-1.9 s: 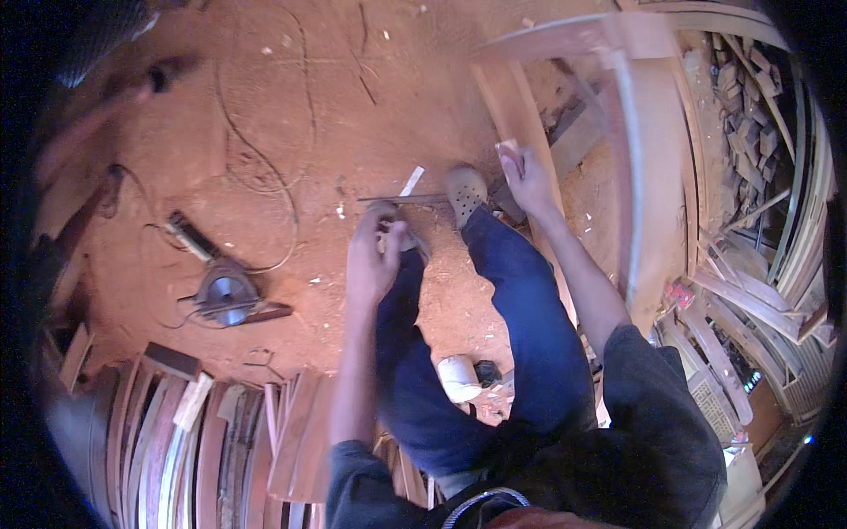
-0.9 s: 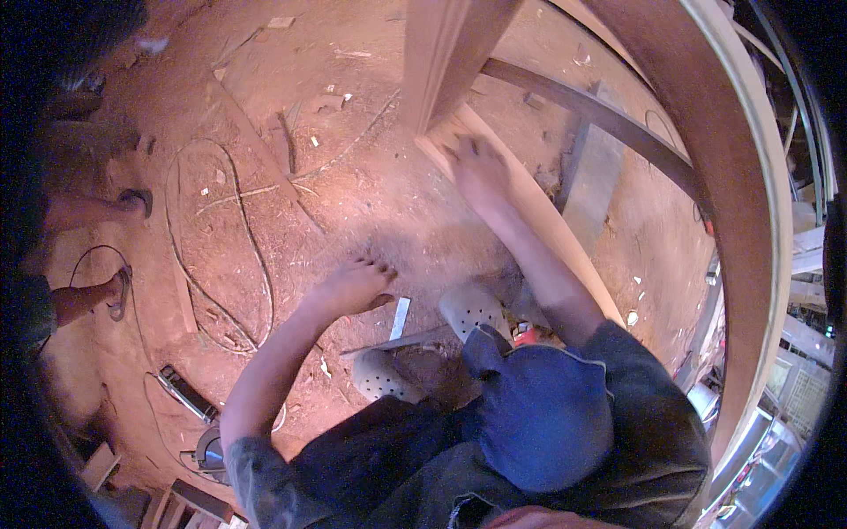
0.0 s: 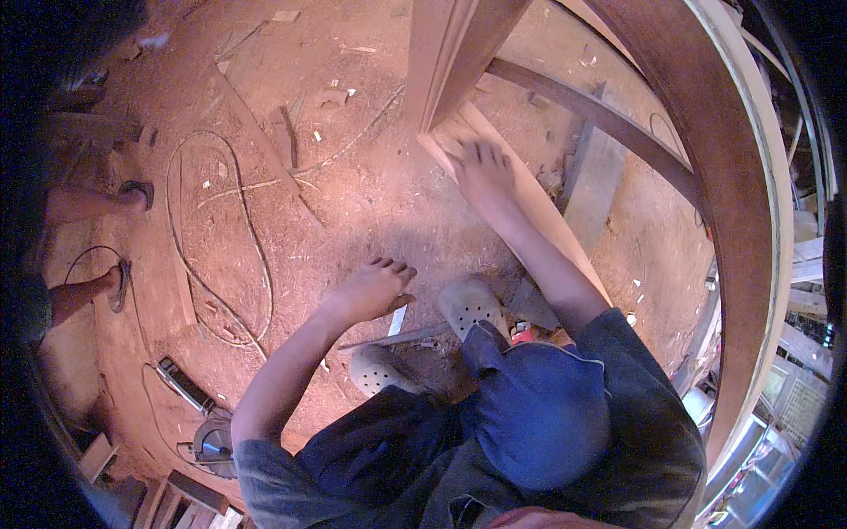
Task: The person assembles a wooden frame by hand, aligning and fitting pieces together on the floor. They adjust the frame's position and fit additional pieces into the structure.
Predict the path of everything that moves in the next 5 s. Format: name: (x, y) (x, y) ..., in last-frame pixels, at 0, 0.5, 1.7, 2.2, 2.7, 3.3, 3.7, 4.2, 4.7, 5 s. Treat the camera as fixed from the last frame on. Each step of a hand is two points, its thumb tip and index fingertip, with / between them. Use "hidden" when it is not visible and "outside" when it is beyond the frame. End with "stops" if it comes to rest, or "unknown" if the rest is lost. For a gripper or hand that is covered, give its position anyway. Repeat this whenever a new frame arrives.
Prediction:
left hand: (411, 300)/(410, 275) (399, 301)/(395, 275) (382, 282)/(385, 262) (402, 282)/(403, 260) (412, 284)/(414, 265) (418, 284)/(416, 267) (419, 286)/(418, 268) (420, 289)/(418, 270) (422, 289)/(422, 270) (413, 292)/(412, 274)
right hand: (455, 160)/(468, 143) (450, 162)/(461, 145) (451, 161)/(463, 141) (459, 166)/(471, 146) (437, 154)/(450, 135) (450, 137)/(464, 119) (457, 151)/(472, 137) (468, 127)/(484, 122) (446, 159)/(463, 146) (447, 149)/(465, 138)

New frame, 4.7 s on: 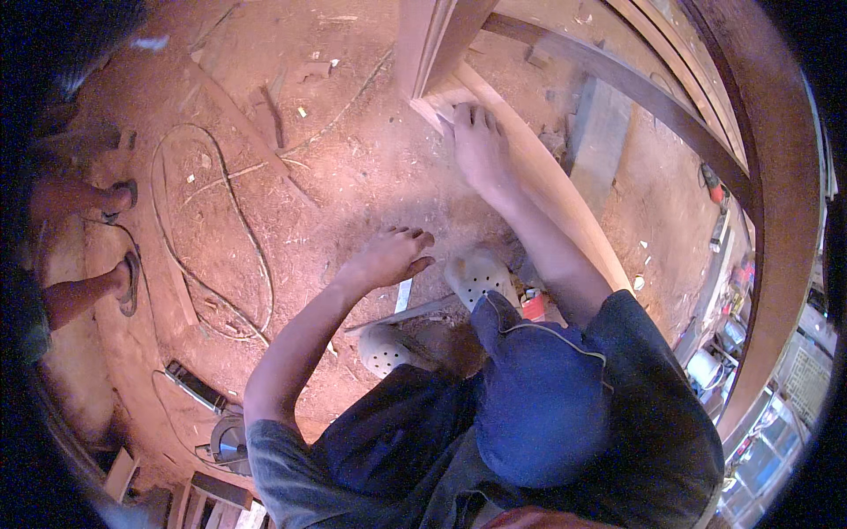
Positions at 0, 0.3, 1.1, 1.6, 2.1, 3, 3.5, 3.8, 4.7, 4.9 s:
small sanding block: (446, 116) (447, 109) hidden hidden hidden (439, 101) hidden hidden hidden hidden
left hand: (429, 262)/(428, 242) (419, 266)/(417, 246) (421, 269)/(422, 247) (428, 265)/(427, 243) (431, 272)/(428, 250) (430, 265)/(428, 244) (427, 269)/(426, 246) (421, 268)/(420, 244) (417, 101)/(407, 97) (422, 103)/(413, 102)
right hand: (444, 124)/(462, 109) (445, 114)/(464, 100) (453, 99)/(469, 84) (455, 99)/(470, 87) (459, 121)/(474, 105) (442, 113)/(456, 96) (468, 126)/(485, 112) (459, 114)/(478, 99) (466, 101)/(484, 83) (472, 128)/(493, 112)

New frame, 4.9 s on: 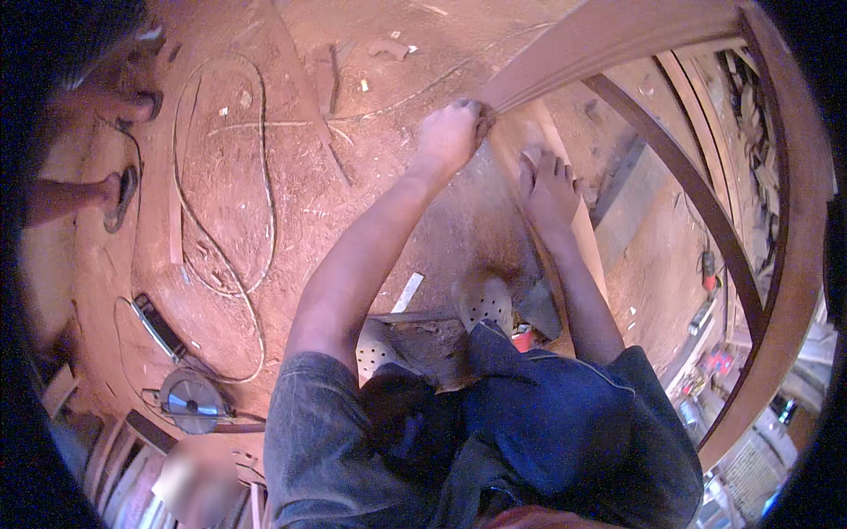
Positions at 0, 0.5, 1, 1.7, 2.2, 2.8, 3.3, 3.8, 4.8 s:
left hand: (488, 120)/(479, 115) (483, 140)/(476, 136) (432, 209)/(420, 202) (458, 230)/(442, 220) (452, 230)/(435, 222) (457, 229)/(445, 218) (454, 241)/(441, 231) (449, 238)/(436, 227) (445, 248)/(435, 240)
right hand: (525, 160)/(547, 150) (523, 131)/(543, 123) (531, 135)/(545, 133) (524, 139)/(540, 129) (520, 160)/(535, 146) (514, 151)/(531, 140) (531, 114)/(548, 108) (528, 184)/(543, 174) (566, 270)/(582, 259)

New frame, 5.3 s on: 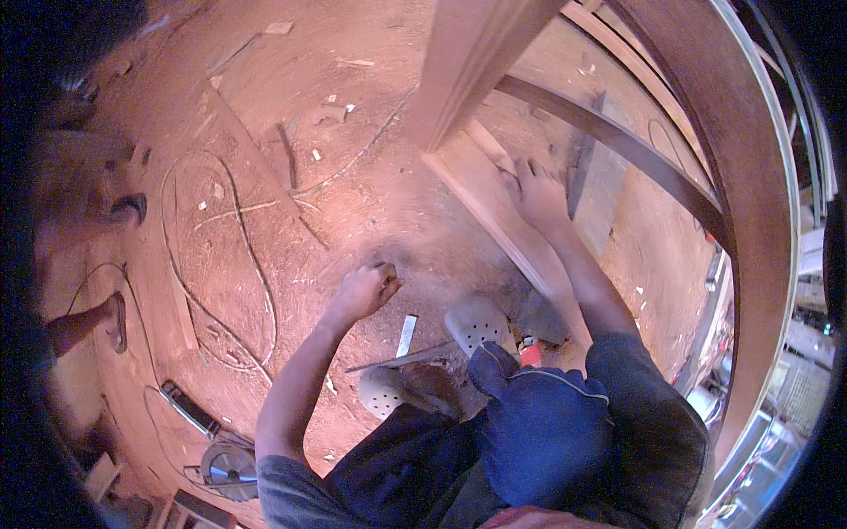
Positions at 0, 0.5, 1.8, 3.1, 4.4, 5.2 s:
small sanding block: (510, 172) (495, 157) (549, 203) (551, 212) (510, 169) (519, 176)
left hand: (400, 286)/(391, 283) (420, 284)/(411, 278) (431, 286)/(423, 278) (434, 284)/(426, 277) (407, 278)/(400, 274) (439, 272)/(431, 267)
right hand: (506, 177)/(521, 167) (494, 165)/(506, 153) (546, 212)/(560, 202) (549, 226)/(559, 213) (516, 182)/(526, 167) (520, 187)/(535, 177)

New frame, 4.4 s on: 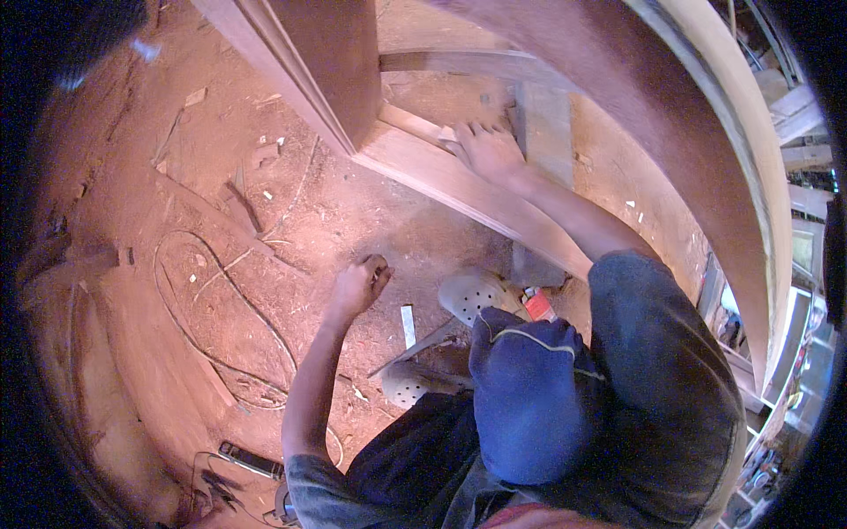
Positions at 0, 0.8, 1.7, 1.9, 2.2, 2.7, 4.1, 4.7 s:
small sanding block: (447, 135) (458, 138) (479, 152) (474, 139) (504, 163) (502, 162) (508, 267) (380, 307)
left hand: (389, 273)/(381, 270) (413, 257)/(405, 254) (409, 264)/(402, 261) (412, 257)/(405, 254) (413, 248)/(405, 245) (424, 248)/(415, 243) (423, 257)/(410, 244) (387, 311)/(360, 292)
right hand: (457, 146)/(464, 127) (462, 149)/(475, 134) (480, 164)/(482, 141) (475, 149)/(482, 128) (503, 169)/(510, 149) (502, 165)/(509, 150) (505, 267)/(503, 269) (441, 265)/(442, 252)

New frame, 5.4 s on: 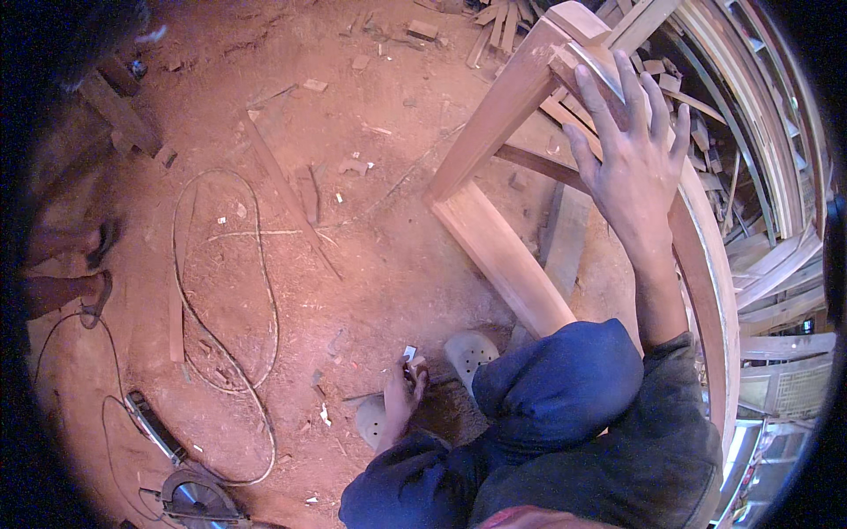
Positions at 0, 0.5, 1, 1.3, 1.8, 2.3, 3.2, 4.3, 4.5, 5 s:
large rectangular wooden frame: (695, 238) (695, 238) (695, 238) (692, 269) (633, 289) (707, 367) (679, 389) (686, 418) (678, 427) (652, 485)
left hand: (424, 374)/(406, 358) (421, 373)/(401, 356) (415, 381)/(400, 364) (407, 367)/(383, 351) (577, 147)/(590, 98) (742, 146)/(704, 118) (662, 195)/(603, 272) (650, 187)/(580, 257) (639, 188)/(566, 254) (569, 246)/(481, 282)
right hand: (580, 127)/(583, 70) (563, 117)/(569, 64) (630, 291)/(639, 244) (768, 288)/(749, 284) (730, 303)/(724, 316) (705, 310)/(701, 318) (707, 294)/(699, 308) (714, 340)/(704, 391) (713, 342)/(702, 393) (701, 408)/(692, 419)

